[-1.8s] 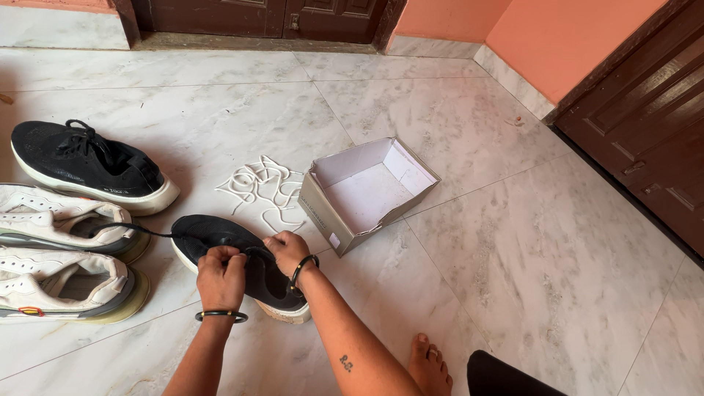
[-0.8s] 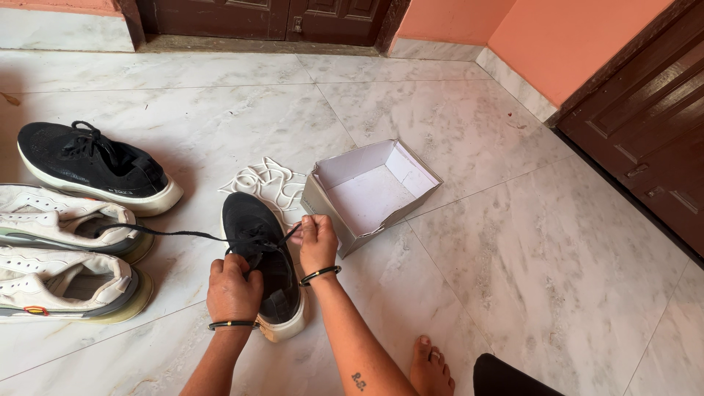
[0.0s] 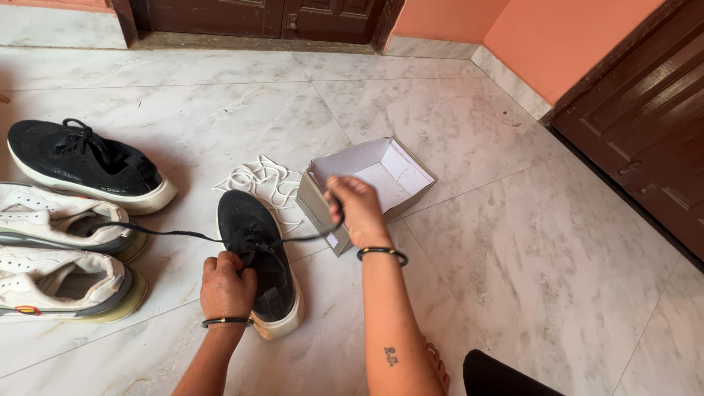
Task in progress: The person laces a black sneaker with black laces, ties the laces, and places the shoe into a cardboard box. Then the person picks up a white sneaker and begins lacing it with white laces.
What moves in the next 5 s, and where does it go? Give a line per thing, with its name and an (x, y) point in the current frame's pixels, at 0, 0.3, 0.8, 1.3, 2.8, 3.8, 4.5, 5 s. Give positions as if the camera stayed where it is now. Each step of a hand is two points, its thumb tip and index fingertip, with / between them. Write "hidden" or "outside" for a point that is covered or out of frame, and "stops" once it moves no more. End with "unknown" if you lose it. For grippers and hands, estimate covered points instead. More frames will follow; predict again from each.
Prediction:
black shoelace: (260, 243) (258, 245) (258, 245) (261, 245) (261, 242) (229, 236) (235, 256) (249, 240)
left hand: (245, 272)/(237, 266) (249, 271)/(240, 267) (250, 272)/(241, 267) (250, 272)/(241, 266) (260, 269)/(247, 265) (173, 223)/(182, 224) (214, 219)/(215, 217) (236, 241)/(240, 234)
right hand: (332, 180)/(330, 187) (280, 235)/(288, 234) (279, 239)/(283, 244) (313, 199)/(311, 209) (287, 230)/(290, 236) (263, 271)/(269, 255) (277, 272)/(276, 257) (258, 251)/(257, 236)

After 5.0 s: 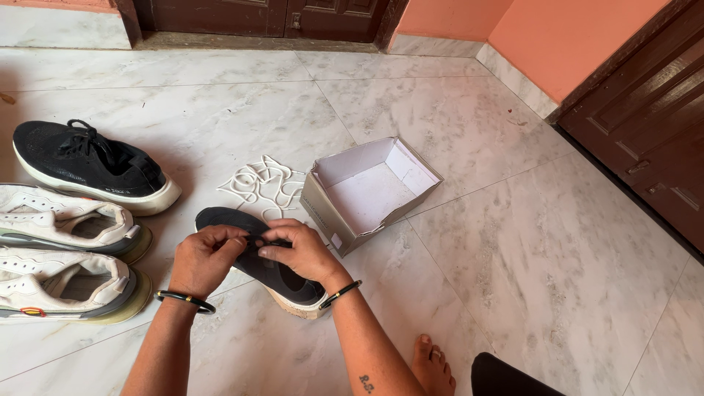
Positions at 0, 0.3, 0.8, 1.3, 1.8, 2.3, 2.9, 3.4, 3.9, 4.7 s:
black sneaker with white sole: (264, 260) (262, 260) (262, 260) (262, 260) (262, 260) (258, 257) (248, 260) (247, 259) (246, 261) (245, 266)
black shoelace: (251, 240) (258, 226) (273, 230) (267, 229) (269, 237) (250, 237) (250, 243) (262, 238) (265, 241) (269, 245)
left hand: (238, 240)/(243, 233) (238, 236)/(240, 223) (249, 239)/(238, 207) (288, 238)/(288, 249) (262, 230)/(262, 236) (243, 235)/(238, 233) (243, 238)/(240, 241) (265, 250)/(259, 253) (267, 255)/(259, 256) (263, 264)/(259, 263)
right hand: (260, 251)/(259, 236) (284, 220)/(280, 225) (305, 215)/(297, 213) (283, 223)/(270, 213) (273, 218)/(271, 219) (267, 269)/(274, 245) (266, 275)/(272, 259) (266, 273)/(272, 265) (265, 272)/(273, 267) (265, 279)/(272, 272)

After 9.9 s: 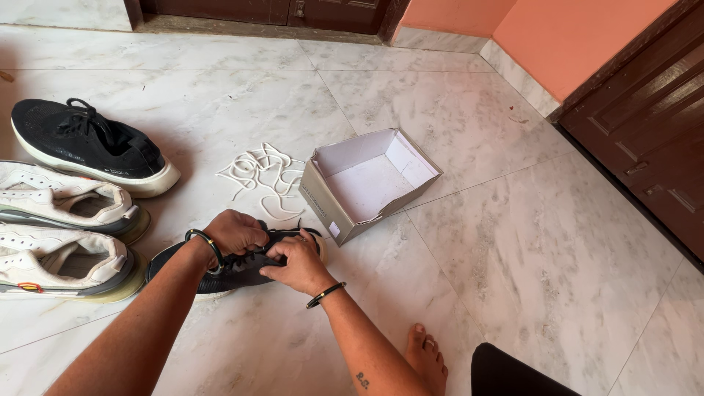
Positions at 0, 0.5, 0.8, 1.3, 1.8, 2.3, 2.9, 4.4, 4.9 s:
left hand: (263, 241)/(260, 243) (268, 247)/(266, 243) (266, 254)/(265, 247) (261, 254)/(263, 251) (258, 254)/(256, 253) (260, 252)/(261, 247) (262, 258)/(266, 252) (259, 261)/(263, 257) (263, 260)/(261, 248)

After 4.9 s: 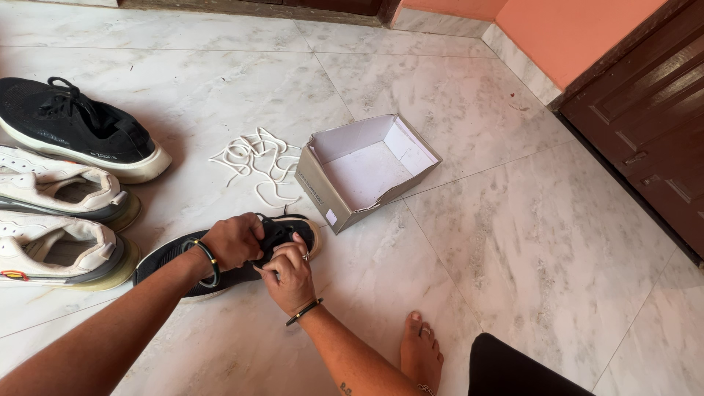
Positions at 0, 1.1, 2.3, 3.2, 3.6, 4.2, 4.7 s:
left hand: (258, 253)/(256, 241) (259, 249)/(256, 233) (264, 244)/(263, 227) (261, 256)/(260, 238) (262, 257)/(258, 242) (261, 257)/(260, 243) (257, 253)/(260, 249)

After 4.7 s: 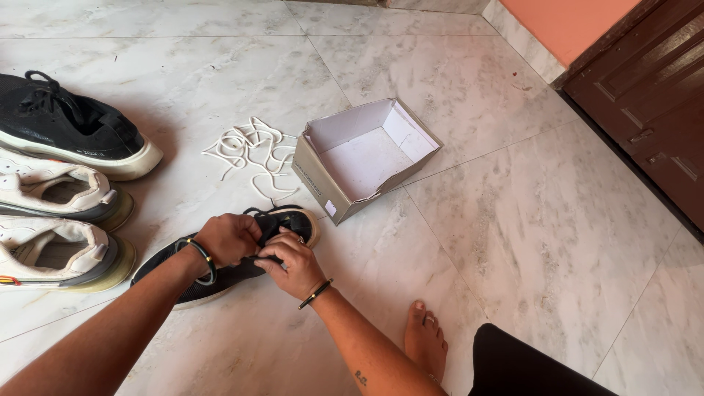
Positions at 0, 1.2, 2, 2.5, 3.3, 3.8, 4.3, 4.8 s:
black sneaker with white sole: (225, 255) (219, 258) (224, 248) (246, 235) (249, 235) (251, 228) (254, 228) (261, 231)
black shoelace: (257, 235) (247, 230) (232, 242) (236, 242) (254, 226) (237, 223) (245, 225) (252, 223)
left hand: (254, 249)/(257, 244) (260, 259)/(251, 243) (223, 264)/(208, 236) (190, 273)/(182, 251) (249, 246)/(246, 245) (156, 235)/(151, 237) (208, 250)/(197, 227) (230, 236)/(232, 232)
right hand: (257, 261)/(264, 254) (262, 247)/(264, 246) (261, 238)/(267, 232) (267, 237)/(276, 226) (289, 232)/(299, 225) (292, 226)/(301, 227) (289, 231)/(299, 227) (289, 233)/(299, 228)

